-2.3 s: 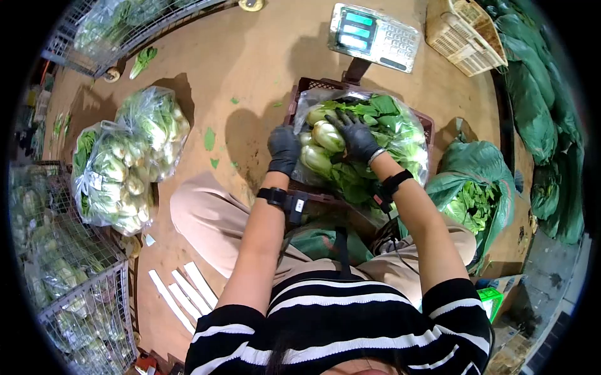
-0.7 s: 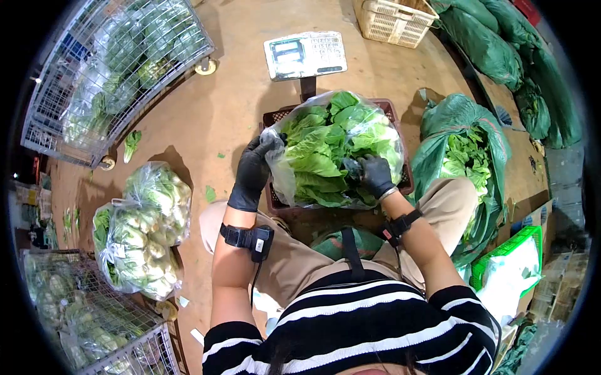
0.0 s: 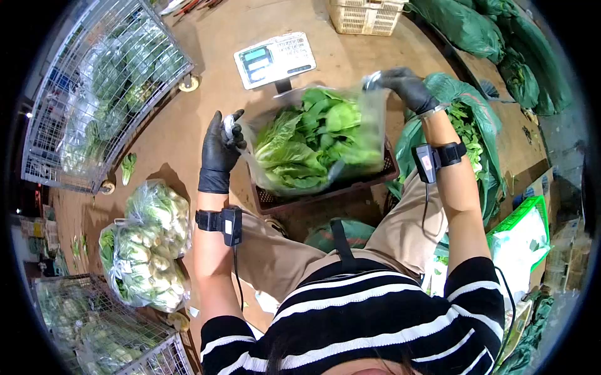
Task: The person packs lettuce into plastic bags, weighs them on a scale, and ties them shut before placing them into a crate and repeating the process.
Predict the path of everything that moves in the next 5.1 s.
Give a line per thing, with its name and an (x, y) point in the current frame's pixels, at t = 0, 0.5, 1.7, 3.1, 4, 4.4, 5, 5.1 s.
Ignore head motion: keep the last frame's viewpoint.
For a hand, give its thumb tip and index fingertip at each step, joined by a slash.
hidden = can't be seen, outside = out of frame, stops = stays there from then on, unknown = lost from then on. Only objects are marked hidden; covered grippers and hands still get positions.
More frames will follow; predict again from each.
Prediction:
clear plastic bag of lettuce: (317, 141) (312, 129) (307, 142) (320, 122) stops
large bunch of lettuce: hidden hidden (475, 173) (436, 168) (439, 161) (438, 165) (443, 169) (437, 175)
left hand: (217, 110)/(243, 109) (172, 56)/(206, 55) (215, 127)/(213, 110) (430, 146)/(423, 135) (439, 135)/(438, 143) (431, 150)/(425, 147) (446, 152)/(438, 152) (432, 157)/(429, 156)
right hand: (378, 79)/(375, 82) (410, 41)/(401, 41) (416, 101)/(410, 91) (429, 173)/(426, 175) (443, 170)/(435, 165) (440, 171)/(432, 168) (448, 181)/(441, 177) (438, 188)/(433, 185)

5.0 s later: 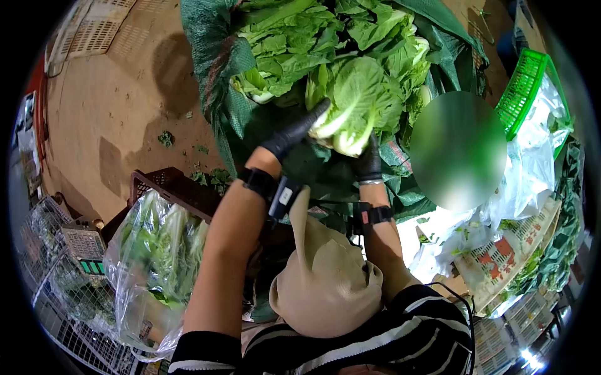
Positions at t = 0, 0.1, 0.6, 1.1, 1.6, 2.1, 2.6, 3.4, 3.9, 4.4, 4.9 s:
large bunch of lettuce: (352, 105) (351, 110) (368, 122) hidden (187, 368) (172, 330) (165, 296) (162, 307) (171, 297) (170, 309) (169, 300)
loose lettuce leaf: hidden hidden hidden hidden outside (194, 349) (181, 328) hidden hidden (184, 303) (175, 328)
left hand: (329, 102)/(320, 95) (315, 114)/(312, 105) (336, 125)/(344, 121) unknown
right hand: (371, 129)/(357, 120) (363, 136)/(355, 127) (379, 162)/(366, 144) outside (232, 367)/(219, 353) (189, 346)/(184, 341) (173, 317)/(175, 318) (183, 340)/(152, 340) (190, 319)/(153, 313) (188, 321)/(153, 315) (188, 312)/(153, 310)

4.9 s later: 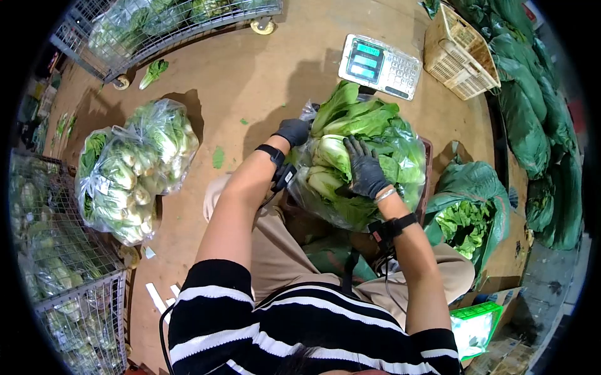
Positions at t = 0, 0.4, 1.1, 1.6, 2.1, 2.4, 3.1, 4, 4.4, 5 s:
large bunch of lettuce: (346, 157) (332, 174) (336, 175) (346, 166) (351, 169) (364, 166) (350, 166) stops
loose lettuce leaf: (273, 150) (265, 137) (222, 297) (220, 320) hidden hidden hidden hidden hidden hidden
small lettuce head: (336, 106) (336, 106) (336, 106) (336, 106) (336, 106) (343, 99) (344, 90) (340, 93) (349, 99) (354, 126)
left hand: (306, 130)/(307, 128) (236, 83)/(239, 87) (198, 290)/(201, 288) (218, 325)/(218, 323) (178, 222)/(173, 210) (346, 109)/(329, 101) (331, 93)/(330, 81) (334, 104)/(329, 109) (345, 109)/(341, 106) (335, 124)/(338, 117)

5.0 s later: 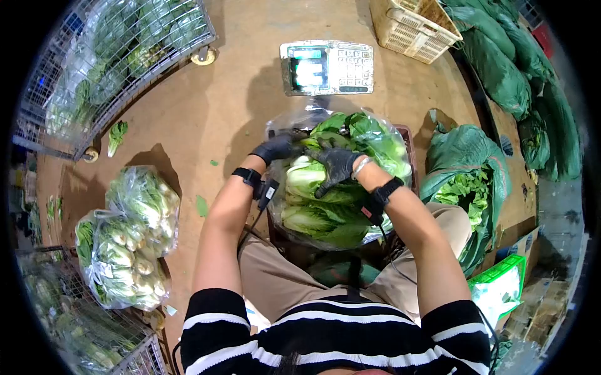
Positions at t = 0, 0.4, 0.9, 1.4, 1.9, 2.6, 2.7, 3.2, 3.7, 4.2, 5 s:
clear plastic bag of lettuce: (338, 176) (335, 178) (343, 193) (331, 185) (345, 211) (363, 191) (370, 189) (346, 179) (331, 179) (342, 181) (349, 183)
large bunch of lettuce: (324, 187) (324, 189) (324, 189) (321, 193) (320, 196) (321, 189) (323, 190) (339, 200) (329, 192) (333, 188) (342, 194)
left hand: (299, 144)/(300, 134) (266, 152)/(257, 149) (278, 177)/(282, 171) (259, 201)/(253, 197) (284, 217)/(285, 204) (227, 147)/(270, 129) (229, 157)/(276, 132) (347, 165)/(345, 144) (326, 164)/(318, 146) (328, 160)/(316, 144) (331, 146)/(323, 128)
right hand: (324, 193)/(307, 147) (322, 194)/(312, 148) (321, 194)/(312, 149) (321, 189)/(314, 147) (317, 192)/(310, 152) (321, 197)/(307, 152) (320, 197)/(307, 151) (339, 163)/(330, 153) (374, 139)/(373, 137) (395, 161)/(402, 166) (472, 176)/(453, 163)

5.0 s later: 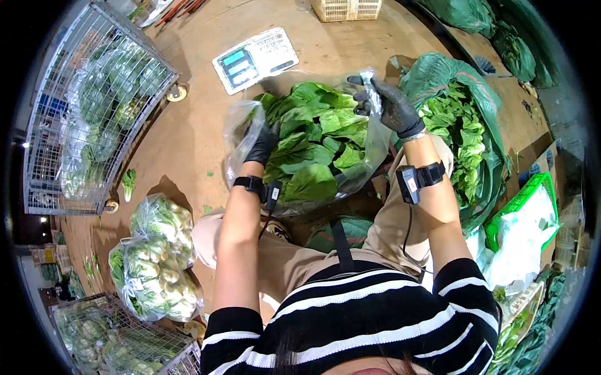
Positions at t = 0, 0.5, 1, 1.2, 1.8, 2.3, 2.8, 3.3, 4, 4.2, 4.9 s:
clear plastic bag of lettuce: (310, 145) (301, 142) (317, 130) stops
large bunch of lettuce: (300, 155) (290, 148) (290, 148) (290, 148) hidden hidden hidden hidden hidden hidden hidden
bunch of white-stemmed lettuce: hidden hidden hidden (469, 153) (469, 153) (462, 141) (481, 138) (438, 151) (465, 128) (481, 108) (261, 195)
left hand: (275, 119)/(264, 107) (236, 134)/(239, 122) (208, 146)/(212, 133) (259, 132)/(263, 121) (462, 112)/(458, 112) (460, 125)/(457, 127) (479, 140)/(483, 128) (450, 128)/(445, 128) (467, 121)/(467, 106) (484, 112)/(477, 78) (263, 150)/(271, 139)
right hand: (380, 77)/(356, 77) (406, 80)/(393, 78) (455, 172)/(456, 167) (447, 207)/(446, 204) (483, 172)/(483, 173) (479, 139)/(482, 146) (489, 145)/(497, 143) (476, 147)/(478, 147) (481, 125)/(486, 104) (494, 103)/(499, 73) (313, 167)/(321, 118)

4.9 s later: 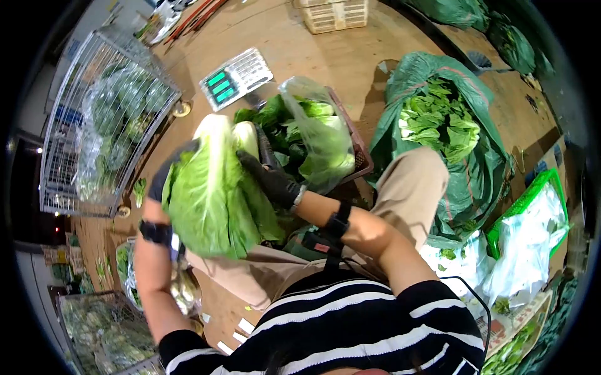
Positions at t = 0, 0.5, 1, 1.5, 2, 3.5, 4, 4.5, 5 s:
clear plastic bag of lettuce: (305, 136) (305, 136) (305, 136) (285, 135) (285, 140) (294, 157) (304, 144) stops
bunch of white-stemmed lettuce: (218, 192) (308, 130) (317, 140) (318, 133) (314, 135) hidden hidden hidden hidden
green woven sack: (437, 136) (437, 136) (437, 136) (437, 136) (437, 136) (437, 136) (437, 136) (409, 134) (416, 135)
left hand: (197, 154)/(212, 146) (331, 99)/(336, 84) (323, 114)/(315, 91) (322, 128)/(314, 99) (318, 110)/(315, 94) (281, 142)/(288, 128) (428, 97)/(434, 100) (388, 47)/(381, 42) (408, 47)/(407, 50)
right hand: (243, 167)/(257, 125) (322, 125)/(328, 121) (337, 102)/(354, 93) (324, 56)/(319, 59) (328, 81)/(318, 79) (328, 78)/(324, 73) (386, 101)/(383, 96) (413, 68)/(415, 64) (416, 91)/(421, 78)

